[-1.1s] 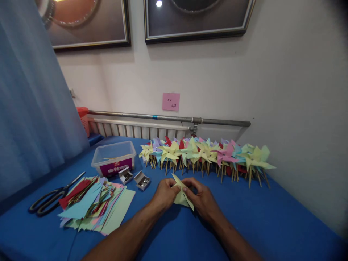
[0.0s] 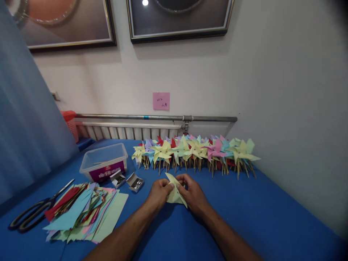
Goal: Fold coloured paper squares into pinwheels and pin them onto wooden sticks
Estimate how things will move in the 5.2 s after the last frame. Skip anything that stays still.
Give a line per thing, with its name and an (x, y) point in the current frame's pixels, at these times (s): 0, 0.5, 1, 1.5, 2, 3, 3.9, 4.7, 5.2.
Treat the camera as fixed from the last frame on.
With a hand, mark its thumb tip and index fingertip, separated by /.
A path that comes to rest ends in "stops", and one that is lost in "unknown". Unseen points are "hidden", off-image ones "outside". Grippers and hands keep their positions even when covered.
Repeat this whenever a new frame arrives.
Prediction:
pale yellow paper pinwheel: (176, 191) (176, 192) (172, 185) (168, 183) (169, 185) (171, 186) stops
left hand: (178, 184)/(171, 188) (178, 187)/(172, 189) (172, 181)/(171, 180) (167, 180)/(165, 177) (170, 182)/(167, 182) (173, 184)/(172, 183) (175, 184)/(172, 185) stops
right hand: (177, 184)/(175, 180) (177, 185)/(174, 180) (183, 177)/(180, 169) (179, 188)/(170, 181) (178, 186)/(171, 184) (174, 183)/(174, 176) (173, 184)/(178, 176) stops

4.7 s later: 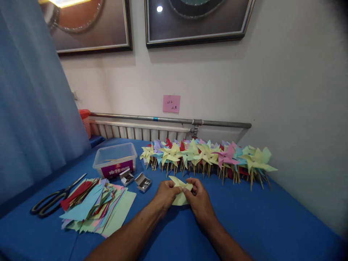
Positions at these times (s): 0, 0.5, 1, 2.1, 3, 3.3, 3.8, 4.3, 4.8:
pale yellow paper pinwheel: (181, 191) (181, 191) (178, 188) (174, 183) (177, 182) (178, 182) (179, 182) (184, 188) (183, 187)
left hand: (186, 188)/(181, 189) (186, 189)/(180, 188) (179, 184)/(175, 184) (176, 180)/(170, 182) (180, 183)/(177, 184) (180, 183)/(177, 185) (181, 183)/(179, 186) (185, 188)/(184, 189) (187, 191)/(184, 186)
right hand: (183, 186)/(185, 181) (183, 187)/(186, 180) (183, 189)/(182, 176) (183, 191)/(180, 192) (183, 185)/(183, 195) (183, 185)/(184, 194) (183, 184)/(185, 191) (183, 185)/(182, 187) (182, 185)/(181, 187)

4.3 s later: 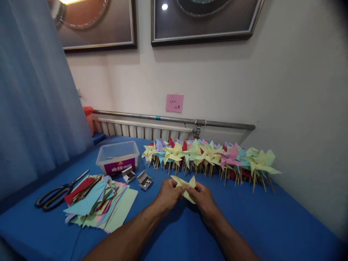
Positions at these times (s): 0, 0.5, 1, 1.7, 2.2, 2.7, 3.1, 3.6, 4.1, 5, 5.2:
left hand: (187, 187)/(186, 188) (188, 191)/(186, 185) (186, 192)/(185, 185) (185, 192)/(185, 183) (187, 190)/(183, 183) (185, 191)/(184, 182) (185, 191)/(183, 183) (186, 190)/(182, 186) (188, 188)/(183, 188) (145, 180)/(146, 180) (146, 180)/(146, 181)

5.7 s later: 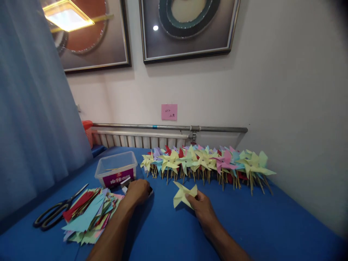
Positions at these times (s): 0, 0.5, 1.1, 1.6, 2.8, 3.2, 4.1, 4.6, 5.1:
small metal thumbtack: hidden hidden hidden hidden (173, 210) (174, 208) (176, 204) (179, 198) (180, 195)
left hand: (145, 190)/(146, 192) (146, 188)/(146, 191) (147, 186)/(146, 190) (148, 189)/(148, 193) (165, 205)/(169, 208) (168, 210)/(174, 214) (170, 211)/(173, 214) (176, 202)/(179, 206) (179, 196)/(180, 196)

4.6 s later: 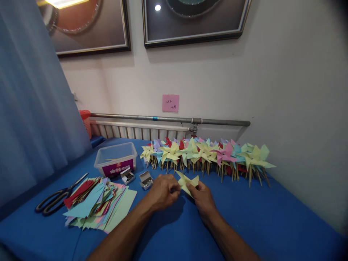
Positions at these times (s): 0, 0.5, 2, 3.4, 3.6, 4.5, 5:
left hand: (176, 192)/(179, 196) (179, 187)/(180, 186) (177, 187)/(177, 188) (178, 187)/(175, 186) stops
right hand: (186, 181)/(185, 181) (184, 180)/(184, 180) (180, 184)/(178, 183) stops

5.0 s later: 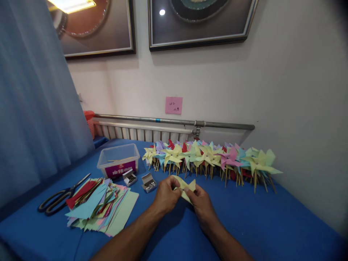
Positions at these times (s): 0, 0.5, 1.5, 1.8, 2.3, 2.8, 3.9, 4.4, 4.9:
left hand: (181, 189)/(178, 188) (181, 183)/(174, 175) (183, 188)/(178, 181) (185, 189)/(180, 181) (187, 190)/(180, 181) (182, 181)/(178, 183) (127, 158)/(123, 157) (128, 159)/(123, 157) (126, 149)/(123, 151)

